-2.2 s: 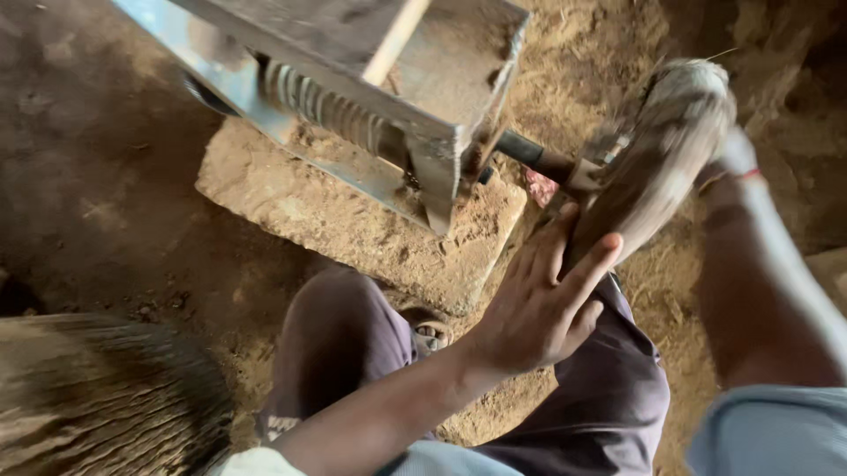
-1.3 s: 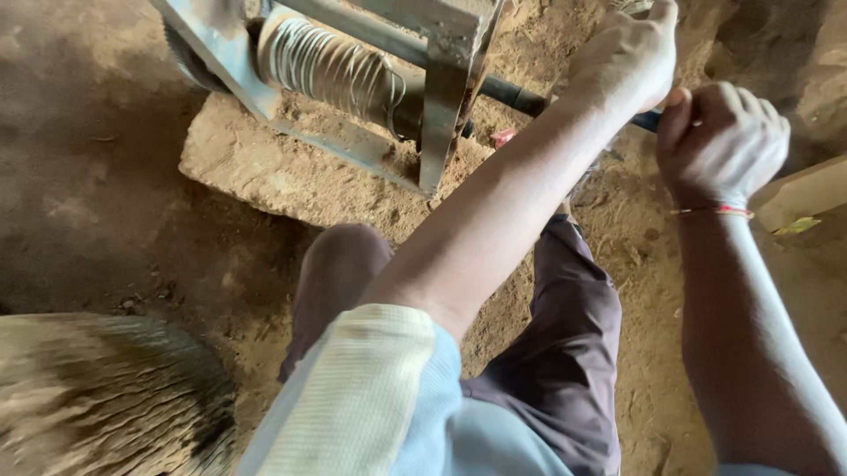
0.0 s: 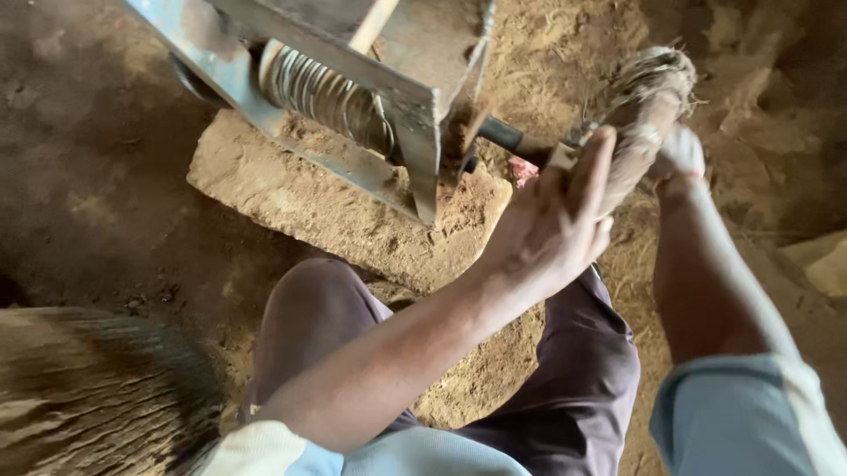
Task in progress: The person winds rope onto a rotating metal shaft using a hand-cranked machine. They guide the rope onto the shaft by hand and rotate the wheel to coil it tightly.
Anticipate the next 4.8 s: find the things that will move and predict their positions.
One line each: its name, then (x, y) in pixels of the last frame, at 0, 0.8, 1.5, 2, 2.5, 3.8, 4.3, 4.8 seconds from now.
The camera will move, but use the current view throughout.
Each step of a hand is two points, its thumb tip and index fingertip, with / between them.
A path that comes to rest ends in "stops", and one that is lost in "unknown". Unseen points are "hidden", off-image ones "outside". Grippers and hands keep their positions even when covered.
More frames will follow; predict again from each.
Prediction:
cloth-wrapped crank wheel: (629, 139) (576, 164) (600, 142) (618, 171) (592, 152) (586, 144) (613, 137) (627, 159)
winch drum with coiled wire rope: (331, 100) (305, 103) (323, 103) (339, 108) (322, 100) (322, 92) (344, 88) (340, 83)
left hand: (611, 212)/(606, 141) (653, 129)/(647, 25) (688, 70)/(664, 21) (544, 296)/(530, 214) (527, 276)/(496, 183) (514, 234)/(500, 183) (552, 265)/(530, 173) (511, 226)/(511, 186)
right hand: (636, 128)/(639, 143) (544, 254)/(554, 284) (740, 100)/(768, 108) (663, 107)/(673, 118) (580, 257)/(595, 245) (582, 249)/(604, 247) (692, 69)/(713, 68) (551, 296)/(568, 288)

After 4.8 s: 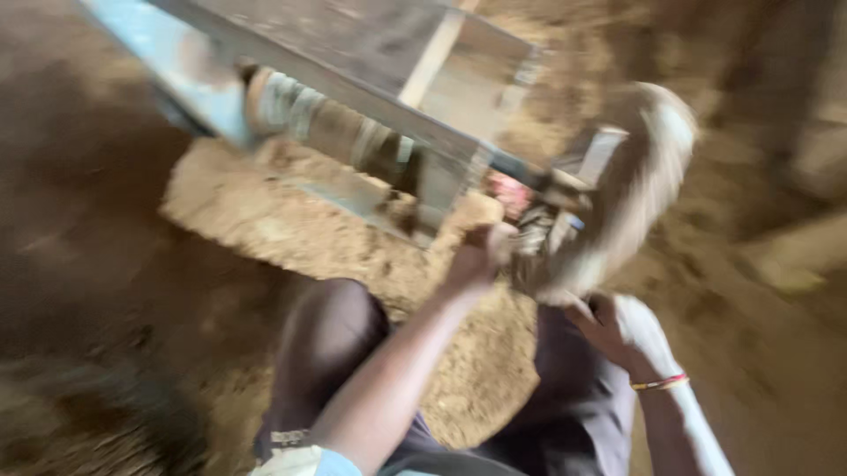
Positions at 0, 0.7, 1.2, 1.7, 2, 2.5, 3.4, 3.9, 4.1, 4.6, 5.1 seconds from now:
cloth-wrapped crank wheel: (609, 192) (611, 191) (608, 184) (596, 185) (597, 185) (607, 179) (598, 188) (607, 184) (608, 169) (597, 154) (619, 188)
winch drum with coiled wire rope: (333, 126) (349, 140) (341, 137) (332, 143) (333, 134) (344, 134) (343, 132) (345, 139) (350, 137) (345, 126) (365, 160)
left hand: (504, 255)/(500, 217) (533, 265)/(528, 233) (549, 281)/(545, 226) (577, 311)/(551, 234) (540, 331)/(521, 253) (542, 276)/(507, 209) (572, 319)/(557, 261) (675, 156)/(651, 104) (697, 197)/(693, 125) (622, 218)/(649, 164) (645, 233)/(662, 177)
right hand: (552, 323)/(565, 314) (604, 197)/(612, 194) (659, 253)/(684, 236) (640, 143)/(663, 140) (596, 182)/(617, 180) (614, 306)/(636, 290) (555, 274)/(563, 265) (673, 202)/(687, 212) (720, 96)/(727, 98) (584, 192)/(600, 185) (621, 272)/(639, 267)

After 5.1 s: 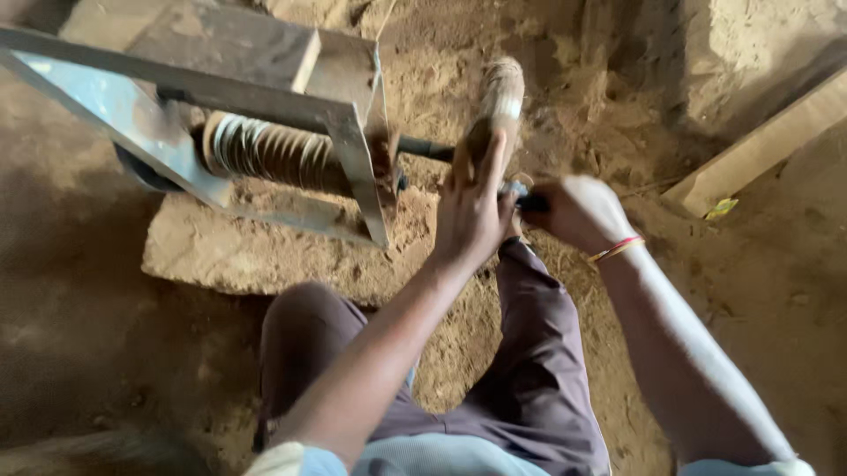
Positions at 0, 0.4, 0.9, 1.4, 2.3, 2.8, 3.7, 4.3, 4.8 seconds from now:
cloth-wrapped crank wheel: (490, 139) (501, 140) (512, 120) (509, 150) (497, 125) (503, 125) (516, 112) (492, 127) (516, 131)
winch drum with coiled wire rope: (278, 155) (287, 143) (297, 121) (276, 154) (265, 140) (272, 146) (284, 138) (285, 127) (301, 116)
left hand: (515, 169)/(495, 116) (554, 107)/(524, 50) (518, 204)/(495, 156) (554, 142)/(540, 78) (520, 239)/(481, 171) (544, 107)/(521, 47) (589, 86)/(578, 11) (500, 195)/(464, 154) (445, 234)/(436, 203)
right hand: (519, 211)/(535, 206) (551, 92)/(558, 93) (541, 226)/(548, 220) (504, 166)/(511, 160) (502, 211)/(509, 208) (507, 129)/(522, 124) (515, 108)/(533, 106) (535, 142)/(556, 143) (529, 213)/(537, 206)

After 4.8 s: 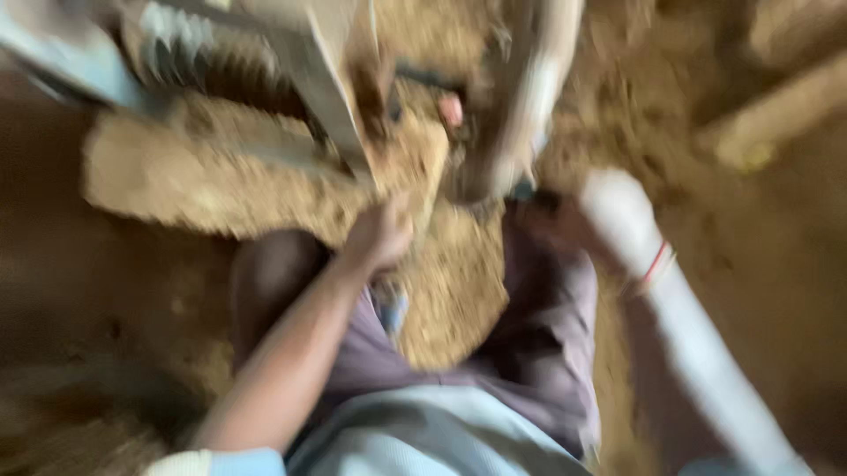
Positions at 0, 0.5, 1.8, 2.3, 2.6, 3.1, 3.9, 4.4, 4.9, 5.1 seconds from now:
cloth-wrapped crank wheel: (519, 93) (508, 115) (522, 87) (530, 114) (497, 85) (516, 75) (492, 87) (514, 80) (507, 85) (512, 50)
winch drum with coiled wire rope: (214, 59) (203, 101) (225, 92) (203, 106) (217, 77) (190, 76) (211, 71) (199, 65) (212, 52) (218, 46)
left hand: (419, 223)/(410, 182) (439, 273)/(399, 184) (430, 234)/(414, 186) (447, 271)/(429, 199) (501, 207)/(462, 142) (569, 59)/outside (490, 206)/(446, 147) (553, 57)/(528, 9) (527, 197)/(515, 137) (519, 106)/(540, 39)
right hand: (525, 205)/(536, 194) (529, 93)/(536, 75) (525, 238)/(550, 227) (606, 56)/(613, 62) (539, 72)/(549, 43) (511, 205)/(535, 186) (497, 136)/(508, 123) (560, 119)/(582, 121) (521, 114)/(534, 116) (491, 191)/(501, 180)

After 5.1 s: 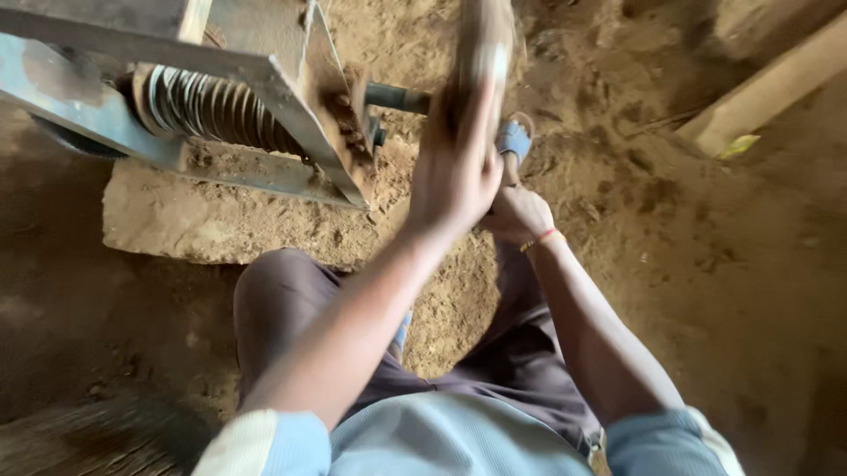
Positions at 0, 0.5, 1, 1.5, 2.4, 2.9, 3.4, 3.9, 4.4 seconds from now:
cloth-wrapped crank wheel: (479, 86) (466, 106) (491, 122) (468, 96) (499, 95) (474, 100) (508, 68) (477, 99) (520, 77)
winch drum with coiled wire rope: (222, 108) (211, 119) (210, 127) (209, 134) (220, 124) (221, 115) (231, 117) (210, 120) (248, 115)
right hand: (479, 211)/(488, 200) (530, 100)/(551, 118) (532, 99)/(536, 99) (482, 207)/(515, 200) (563, 28)/(572, 23) (511, 202)/(519, 196) (545, 35)/(552, 33) (485, 204)/(508, 205) (572, 41)/(579, 34)

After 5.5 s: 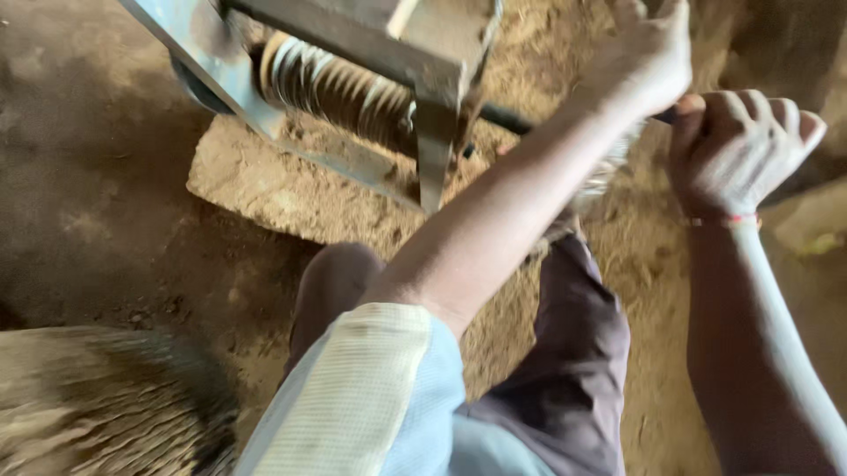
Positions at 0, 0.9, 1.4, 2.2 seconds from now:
cloth-wrapped crank wheel: (609, 126) (579, 155) (579, 135) (550, 149)
winch drum with coiled wire rope: (337, 93) (322, 102) (323, 78) (329, 103)
left hand: (671, 56)/outside (583, 265)/(595, 193) (637, 85)/(644, 26) outside/(438, 8)
right hand: (691, 113)/(701, 118) (542, 258)/(551, 259) (592, 192)/(633, 197) (533, 258)/(552, 262)

